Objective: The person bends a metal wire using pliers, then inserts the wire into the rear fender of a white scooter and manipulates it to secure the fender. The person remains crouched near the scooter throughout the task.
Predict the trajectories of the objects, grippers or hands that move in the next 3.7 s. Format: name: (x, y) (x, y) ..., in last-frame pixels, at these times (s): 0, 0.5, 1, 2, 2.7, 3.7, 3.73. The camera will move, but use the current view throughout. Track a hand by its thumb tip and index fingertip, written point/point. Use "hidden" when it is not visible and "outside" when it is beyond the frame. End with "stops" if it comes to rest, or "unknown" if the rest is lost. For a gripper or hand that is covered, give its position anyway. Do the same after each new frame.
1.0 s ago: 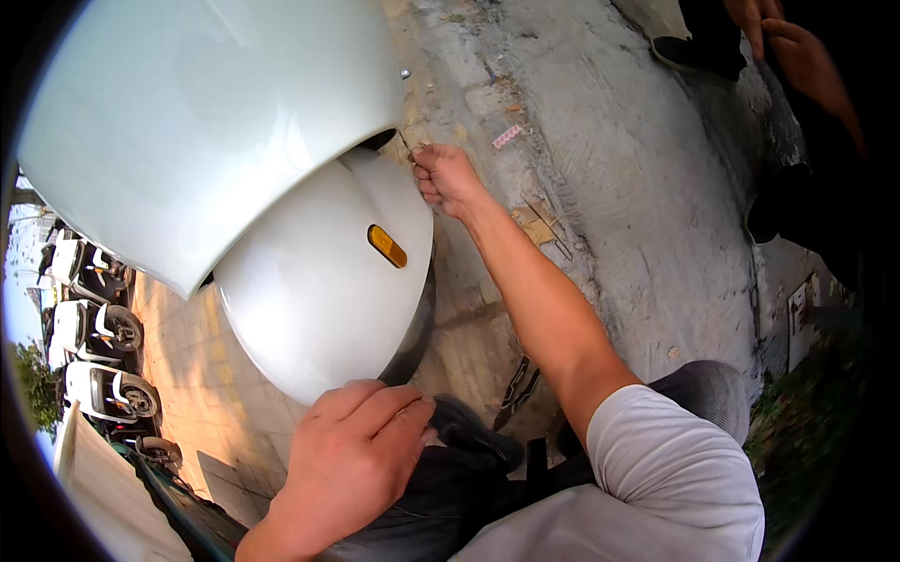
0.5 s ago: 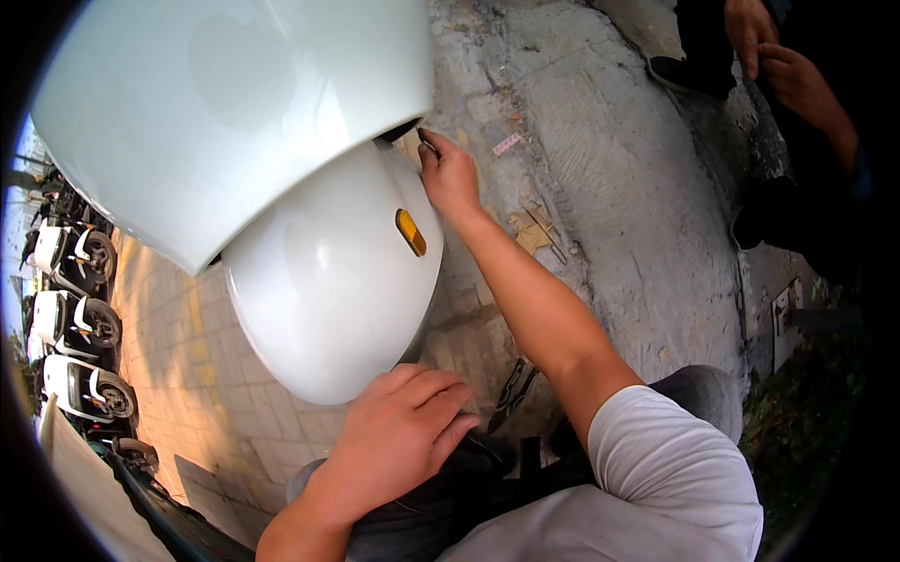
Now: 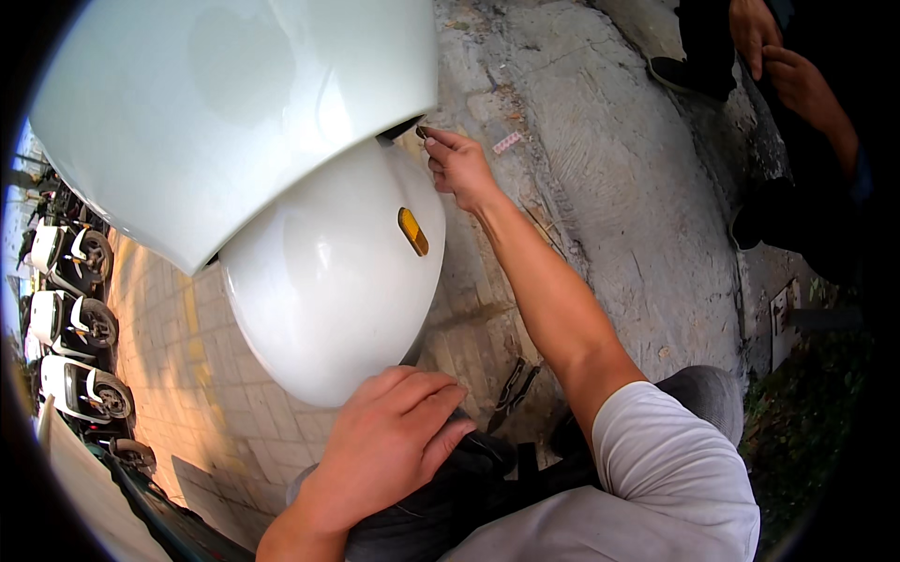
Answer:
left hand: (465, 429)/(462, 393) (471, 404)/(465, 368) (467, 404)/(461, 366) (458, 413)/(451, 375) (441, 199)/(459, 191) (452, 188)/(466, 187) (452, 188)/(466, 188)

